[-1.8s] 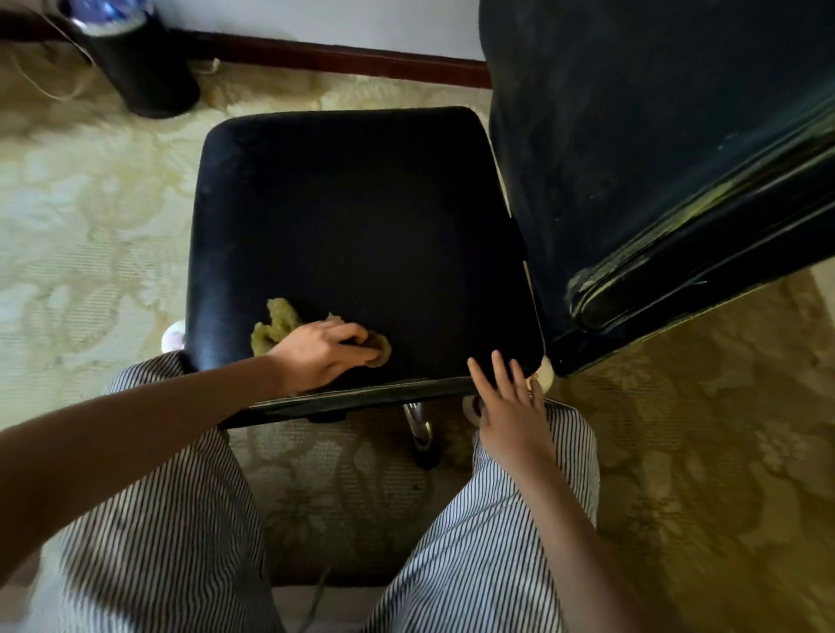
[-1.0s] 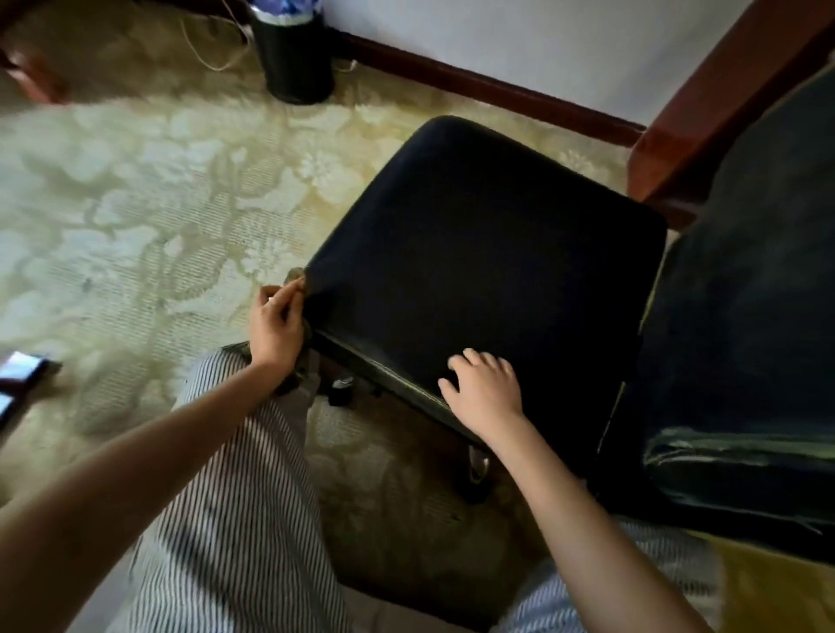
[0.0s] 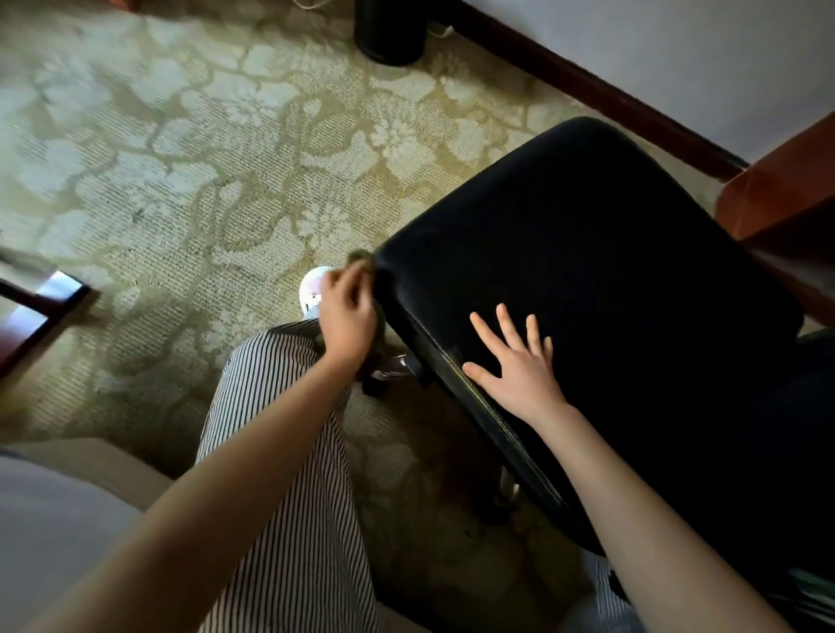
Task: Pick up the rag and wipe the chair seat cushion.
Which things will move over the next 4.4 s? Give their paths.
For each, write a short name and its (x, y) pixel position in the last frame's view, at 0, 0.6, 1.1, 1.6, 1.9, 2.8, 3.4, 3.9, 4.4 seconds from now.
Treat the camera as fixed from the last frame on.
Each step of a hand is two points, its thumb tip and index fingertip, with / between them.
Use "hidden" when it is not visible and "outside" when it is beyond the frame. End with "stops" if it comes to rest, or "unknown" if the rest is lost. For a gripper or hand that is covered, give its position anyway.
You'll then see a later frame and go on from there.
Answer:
olive green rag: (360, 262) (396, 287) (366, 270) (428, 316) (394, 260) (418, 262) (457, 282) (445, 287) (442, 262)
left hand: (366, 274)/(363, 258) (397, 308)/(401, 284) (372, 288)/(361, 266) (430, 341)/(430, 308) (395, 282)/(395, 255) (418, 284)/(423, 259) (453, 308)/(460, 288) (522, 316)/(548, 297) (443, 287)/(448, 264)
right hand: (464, 358)/(475, 307) (461, 354)/(473, 304) (460, 345)/(473, 297) (454, 322)/(473, 277) (471, 348)/(492, 301) (504, 377)/(526, 335) (503, 381)/(524, 338) (500, 386)/(574, 339) (505, 391)/(546, 343)

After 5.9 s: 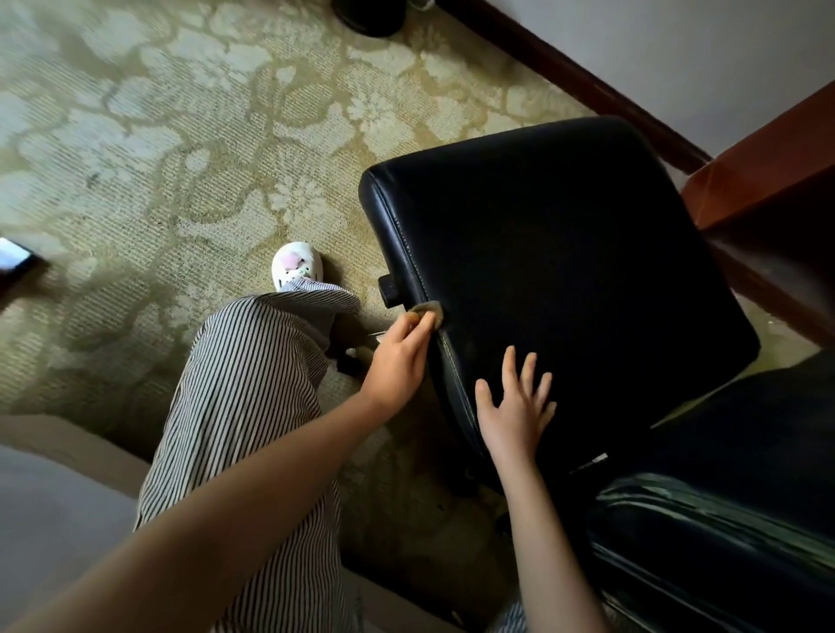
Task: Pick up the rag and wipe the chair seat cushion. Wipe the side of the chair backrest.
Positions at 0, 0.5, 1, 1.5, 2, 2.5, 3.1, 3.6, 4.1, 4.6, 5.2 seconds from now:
olive green rag: (428, 313) (425, 301) (482, 358) (421, 333) (461, 411) (463, 387) (469, 362) (435, 382) (431, 347) (494, 412) (482, 428)
black swivel chair: (581, 320) (584, 326) (586, 328) (576, 328) (574, 330) (572, 330) (578, 332) (591, 343) (598, 340) (610, 329) (603, 344)
left hand: (427, 335)/(429, 315) (424, 324)/(426, 307) (465, 386)/(482, 363) (424, 357)/(420, 327) (464, 437)/(464, 407) (451, 425)/(463, 389) (450, 394)/(467, 362) (506, 412)/(521, 385) (506, 300)/(496, 277) (565, 463)/(596, 440) (573, 428)/(588, 406)
right hand: (482, 379)/(512, 345) (498, 400)/(523, 371) (496, 412)/(518, 376) (507, 446)/(528, 399) (505, 484)/(517, 417) (507, 492)/(516, 425) (515, 478)/(525, 430) (531, 475)/(540, 435) (519, 467)/(587, 415) (531, 480)/(621, 425) (557, 480)/(610, 418)

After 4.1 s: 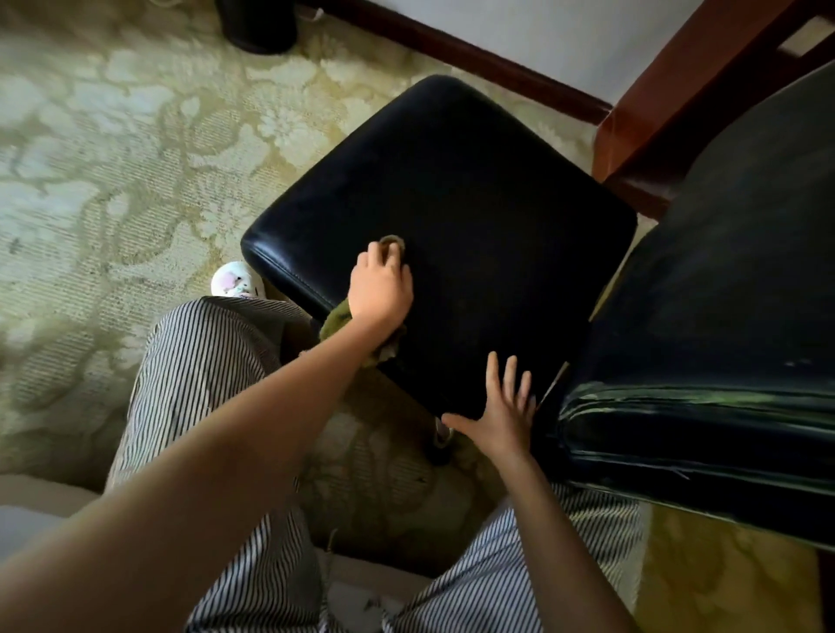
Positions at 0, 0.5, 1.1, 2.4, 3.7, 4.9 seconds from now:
olive green rag: (344, 321) (415, 366) (402, 382) outside outside outside
black swivel chair: (489, 281) (498, 269) (497, 284) outside outside outside
left hand: (400, 263)/(390, 245) (486, 396)/(508, 369) (481, 362)/(493, 341) unknown
right hand: (444, 408)/(496, 350) (458, 418)/(525, 351) (483, 414)/(519, 348) unknown

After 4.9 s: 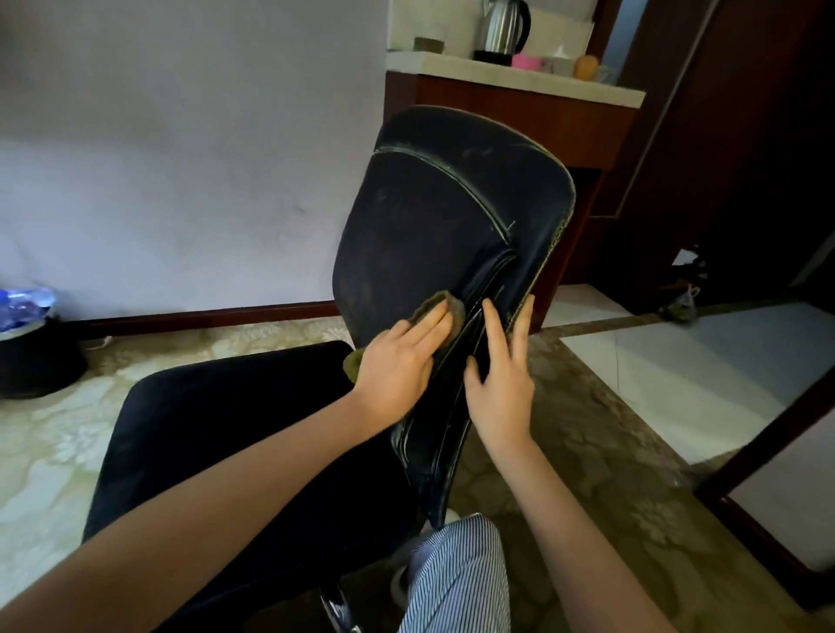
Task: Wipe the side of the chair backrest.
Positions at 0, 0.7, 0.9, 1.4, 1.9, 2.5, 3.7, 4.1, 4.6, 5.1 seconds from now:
olive green rag: (438, 313) (443, 308) (399, 365) (453, 293) (429, 337) (425, 397) (467, 344) (458, 372) (478, 329) (443, 404)
black swivel chair: (378, 385) (364, 396) (362, 377) (374, 391) (366, 398) (355, 393) (361, 405) (353, 404) (359, 398) (354, 408)
left hand: (423, 353)/(447, 316) (418, 360)/(447, 313) (378, 413)/(409, 367) (422, 327)/(471, 300) (390, 372)/(441, 334) (425, 408)/(433, 370) (471, 346)/(474, 325) (454, 388)/(459, 365) (483, 337)/(486, 310) (442, 440)/(445, 404)
right hand: (467, 357)/(485, 296) (463, 354)/(511, 299) (467, 358)/(511, 302) (467, 359)/(505, 300) (468, 362)/(507, 306) (457, 382)/(497, 324) (465, 405)/(502, 328) (469, 401)/(501, 327) (490, 390)/(506, 329) (464, 416)/(495, 353)

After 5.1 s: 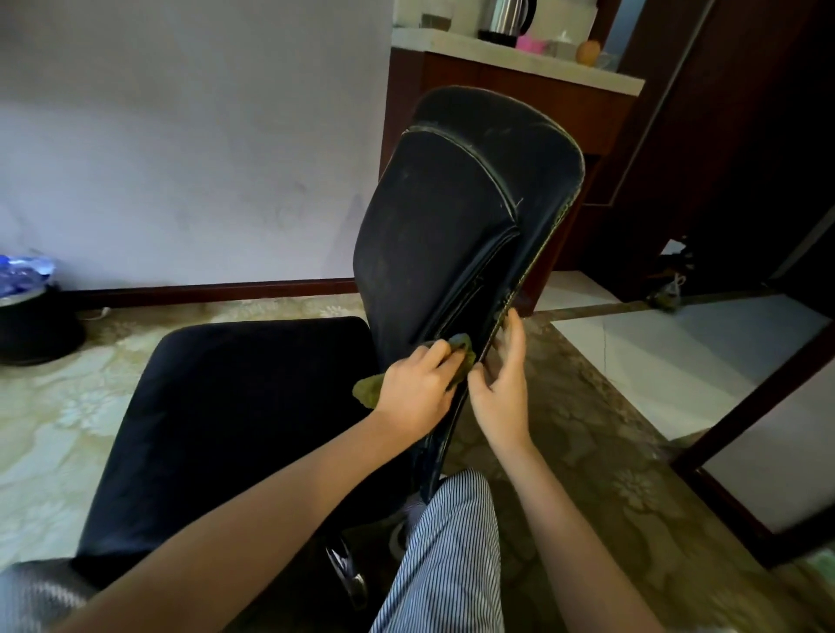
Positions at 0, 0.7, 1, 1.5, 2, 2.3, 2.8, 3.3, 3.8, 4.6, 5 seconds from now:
olive green rag: (454, 356) (440, 386) (433, 307) (392, 365) (427, 316) (402, 365) (425, 331) (398, 381) (415, 396) (420, 420) (416, 412)
black swivel chair: (376, 355) (378, 356) (372, 369) (377, 342) (374, 361) (376, 343) (374, 343) (375, 344) (367, 345) (355, 351) (358, 351)
left hand: (453, 388)/(456, 356) (437, 407)/(443, 383) (421, 326)/(441, 301) (381, 378)/(399, 365) (410, 339)/(437, 317) (385, 384)/(410, 366) (409, 349)/(433, 329) (382, 397)/(406, 379) (416, 404)/(394, 352) (416, 410)/(383, 376) (415, 410)/(388, 362)
right hand: (474, 365)/(505, 307) (466, 372)/(501, 315) (447, 365)/(498, 318) (448, 375)/(491, 329) (456, 385)/(446, 343) (453, 387)/(446, 342) (460, 393)/(445, 353) (457, 397)/(446, 353) (450, 382)/(416, 353) (446, 372)/(410, 347) (449, 371)/(412, 345)

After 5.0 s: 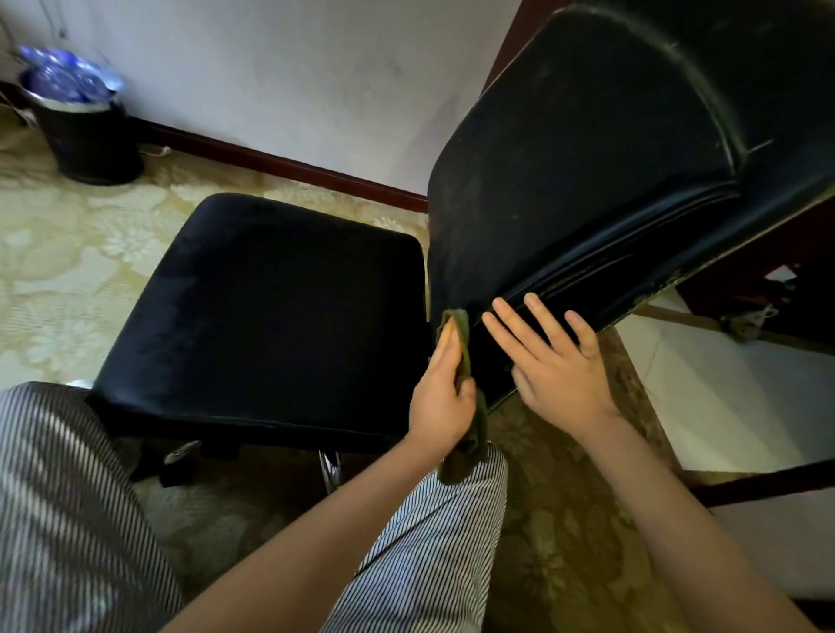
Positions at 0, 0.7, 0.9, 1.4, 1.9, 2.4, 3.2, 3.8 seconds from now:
olive green rag: (467, 378) (441, 350) (433, 356) (432, 375) (423, 391) (470, 313) (461, 334) (449, 340)
black swivel chair: (424, 287) (432, 296) (434, 301) (436, 302) (432, 300) (430, 279) (435, 293) (433, 293)
left hand: (466, 375)/(453, 310) (417, 382)/(458, 347) (403, 398)/(451, 357) (401, 415)/(441, 378) (398, 411)/(444, 390) (429, 346)/(488, 312) (429, 358)/(499, 338) (425, 362)/(493, 348)
right hand: (525, 347)/(493, 302) (520, 419)/(496, 361) (520, 416)/(495, 360) (524, 409)/(500, 355) (558, 383)/(502, 354) (542, 365)/(503, 345) (514, 381)/(492, 362) (509, 407)/(482, 379)

